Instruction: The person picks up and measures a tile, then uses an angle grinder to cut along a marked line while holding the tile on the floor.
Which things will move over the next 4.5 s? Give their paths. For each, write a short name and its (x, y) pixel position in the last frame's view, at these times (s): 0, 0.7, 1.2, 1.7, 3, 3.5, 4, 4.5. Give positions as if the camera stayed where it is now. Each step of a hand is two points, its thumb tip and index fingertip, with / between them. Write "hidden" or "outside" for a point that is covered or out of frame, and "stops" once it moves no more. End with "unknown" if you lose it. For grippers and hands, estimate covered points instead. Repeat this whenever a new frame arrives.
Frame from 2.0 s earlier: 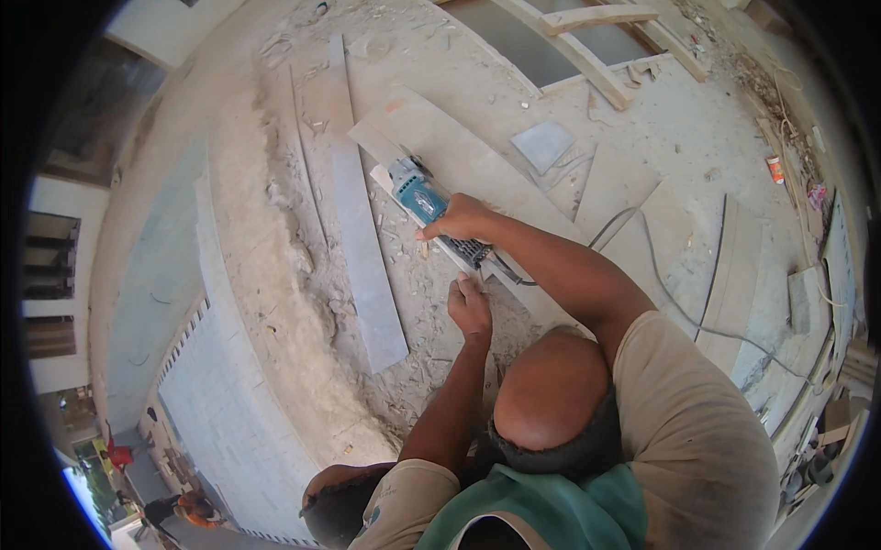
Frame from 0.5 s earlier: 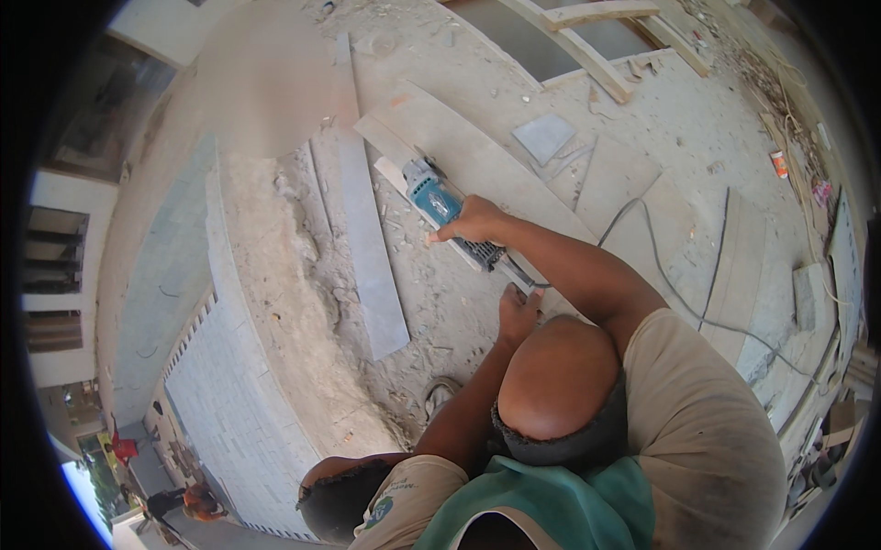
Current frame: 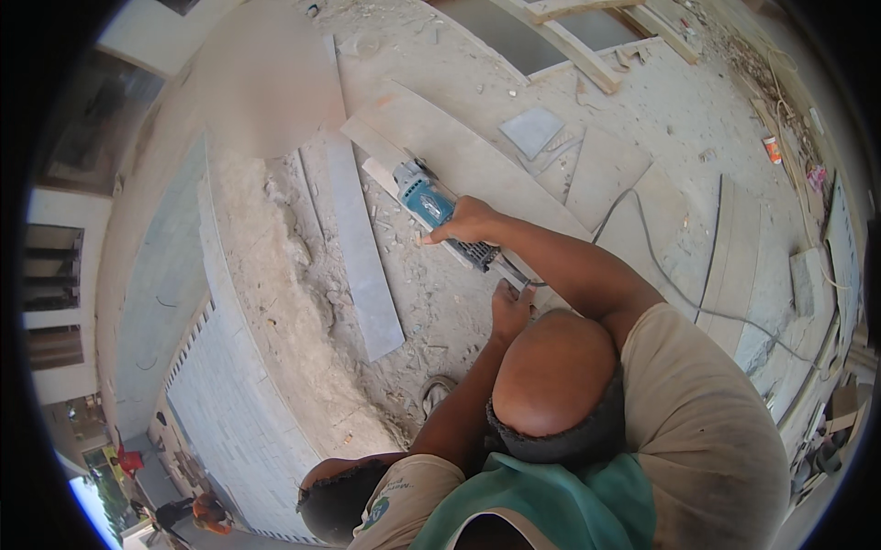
teal angle grinder: (432, 206) (438, 211) (441, 216) (441, 215) (494, 154) (464, 170) (416, 194) (417, 193)
wide beige tile: (461, 166) (463, 169) (465, 170) (465, 169) (432, 158) (416, 148) (445, 147) (446, 148)
left hand: (532, 285)/(523, 291) (545, 296)/(536, 297) (543, 294)/(535, 296) (544, 295)/(537, 294) (503, 249)/(504, 253) (459, 237)/(424, 241) (462, 243)/(456, 235) (460, 243)/(454, 237)
right hand: (431, 245)/(458, 229) (437, 249)/(463, 232) (443, 256)/(469, 238) (441, 254)/(467, 237) (482, 189)/(498, 181) (454, 206)/(468, 198) (414, 231)/(443, 217) (415, 229)/(445, 214)

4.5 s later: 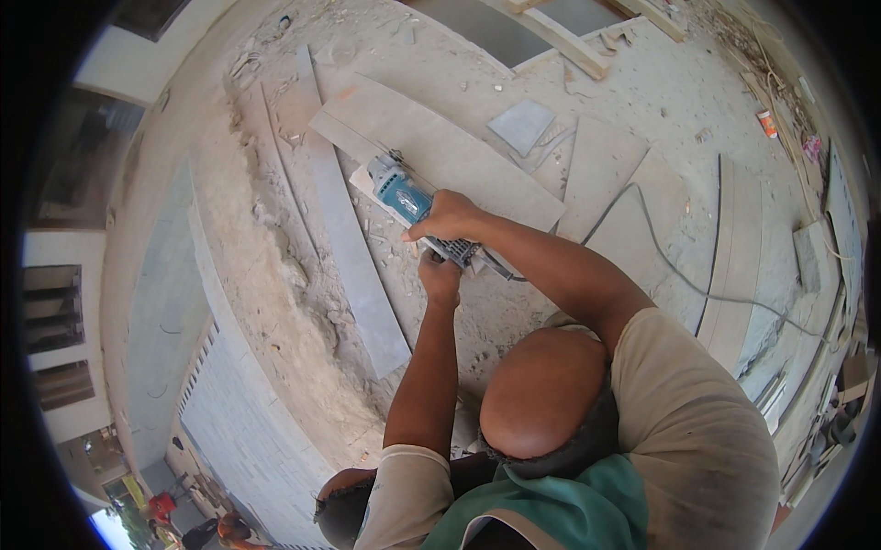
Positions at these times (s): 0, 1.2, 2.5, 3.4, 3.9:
teal angle grinder: (409, 203) (409, 202) (423, 211) (425, 213) (434, 219)
right hand: (410, 242)/(440, 222) (411, 240)/(438, 222) (426, 250)/(454, 235) (428, 250)/(455, 235) (437, 259)/(465, 245)

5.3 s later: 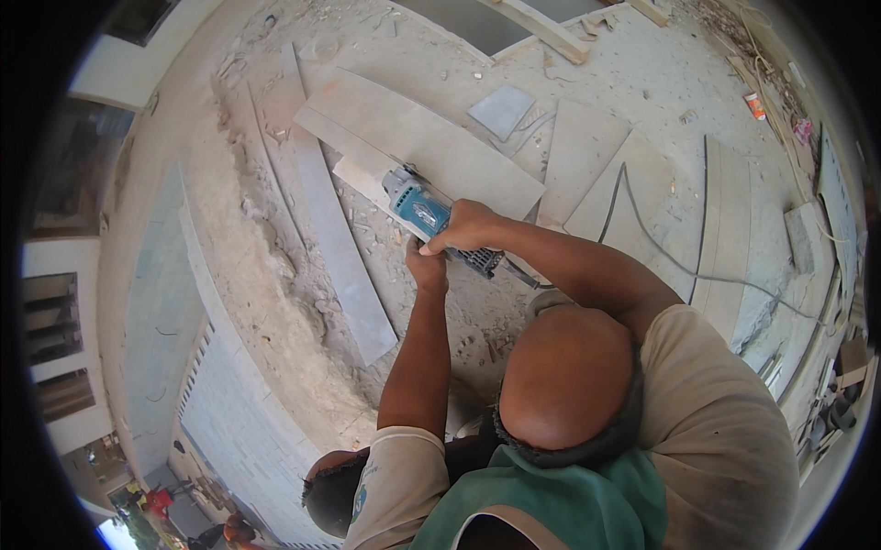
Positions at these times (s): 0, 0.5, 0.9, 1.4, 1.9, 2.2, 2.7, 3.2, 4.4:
teal angle grinder: (427, 213) (428, 215) (433, 219) (435, 219) (439, 224) (444, 228) (442, 227) (447, 233) (454, 236)
left hand: (439, 235)/(432, 228) (441, 237)/(430, 227) (442, 237)/(428, 226) (444, 238)/(428, 226) (438, 234)/(430, 224) (437, 236)/(430, 225) (437, 235)/(429, 225) (392, 213)/(394, 221) (405, 202)/(393, 211)
right hand: (430, 253)/(462, 237) (432, 254)/(463, 238) (439, 259)/(466, 245) (439, 260)/(471, 245) (446, 264)/(475, 249) (450, 268)/(480, 254) (449, 270)/(479, 250) (454, 273)/(481, 260) (461, 277)/(488, 263)

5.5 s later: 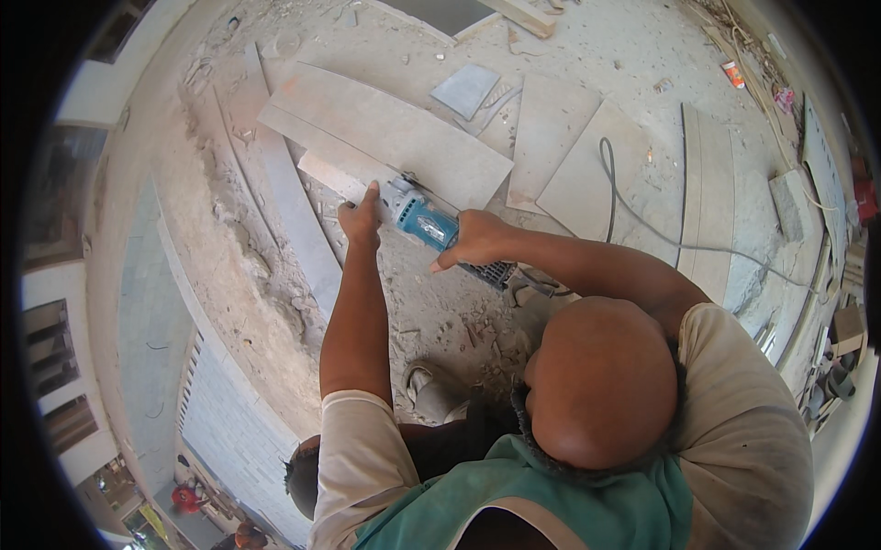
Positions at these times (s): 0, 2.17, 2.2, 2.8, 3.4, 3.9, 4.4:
teal angle grinder: (432, 227) (449, 238) (449, 238) (457, 243) (457, 242) (465, 248) (465, 248)
right hand: (442, 270)/(468, 250) (459, 281)/(479, 254) (459, 281)/(480, 254) (467, 288)/(489, 267) (466, 287)/(489, 268) (474, 294)/(499, 270) (474, 294)/(500, 273)

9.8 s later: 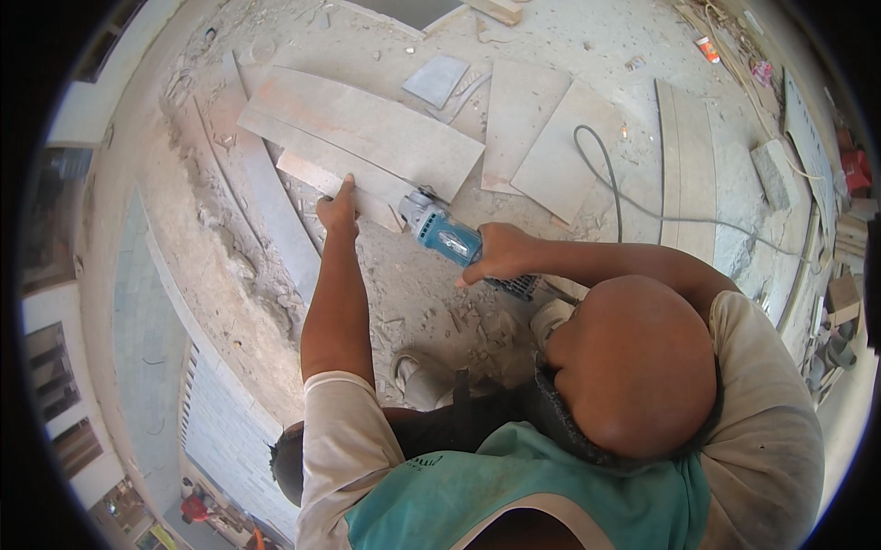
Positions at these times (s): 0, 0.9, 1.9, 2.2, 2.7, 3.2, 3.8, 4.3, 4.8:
teal angle grinder: (454, 241) (509, 130) (560, 85) (564, 85) (569, 79) (566, 73) (557, 75) (557, 77) (553, 82)
wide beige tile: (361, 129) (360, 117) (372, 110) (375, 112) (378, 79) (393, 72) stops
narrow beige tile strip: hidden (319, 154) (319, 154) (319, 154) (319, 154) (319, 154) (329, 161) (319, 159) (335, 116)
left hand: (350, 176)/(335, 196) (473, 196)/(445, 163) (478, 149)/(411, 144) (431, 127)/(415, 138) (435, 94)/(417, 98) (468, 103)/(456, 109) (365, 150)/(324, 178) (399, 169)/(347, 199) (396, 123)/(360, 141)
right hand: (465, 284)/(491, 262) (494, 164)/(507, 161) (548, 108)/(555, 113) (550, 103)/(557, 108) (555, 95)/(564, 103) (555, 89)/(564, 99) (547, 91)/(555, 100) (546, 96)/(554, 104) (542, 100)/(549, 106)

